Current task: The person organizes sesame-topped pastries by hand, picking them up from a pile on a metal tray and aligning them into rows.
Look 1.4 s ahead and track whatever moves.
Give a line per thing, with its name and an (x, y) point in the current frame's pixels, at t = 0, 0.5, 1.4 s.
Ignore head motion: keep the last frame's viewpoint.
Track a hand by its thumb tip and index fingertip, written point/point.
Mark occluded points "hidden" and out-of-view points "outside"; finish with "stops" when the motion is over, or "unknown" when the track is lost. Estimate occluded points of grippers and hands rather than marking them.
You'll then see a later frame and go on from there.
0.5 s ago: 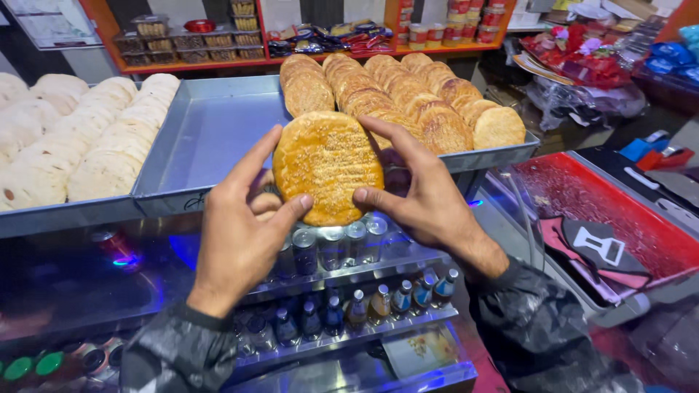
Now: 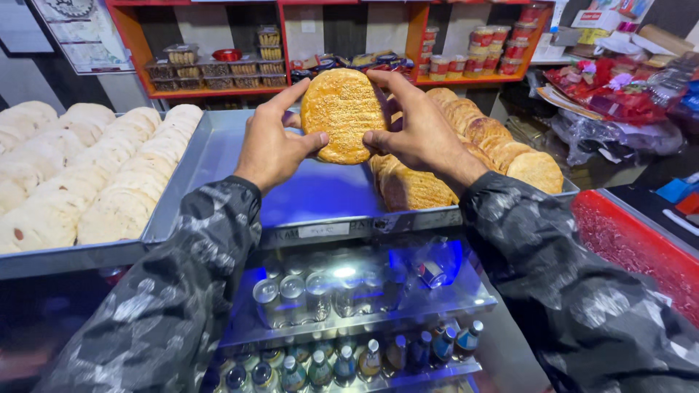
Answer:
stack of round sesame-topped pastries: (343, 116) (327, 121) (324, 145)
left hand: (327, 139)/(308, 80) (321, 127)/(307, 91) (320, 157)/(313, 130)
right hand: (368, 138)/(368, 76) (340, 128)/(343, 88) (333, 159)/(342, 143)

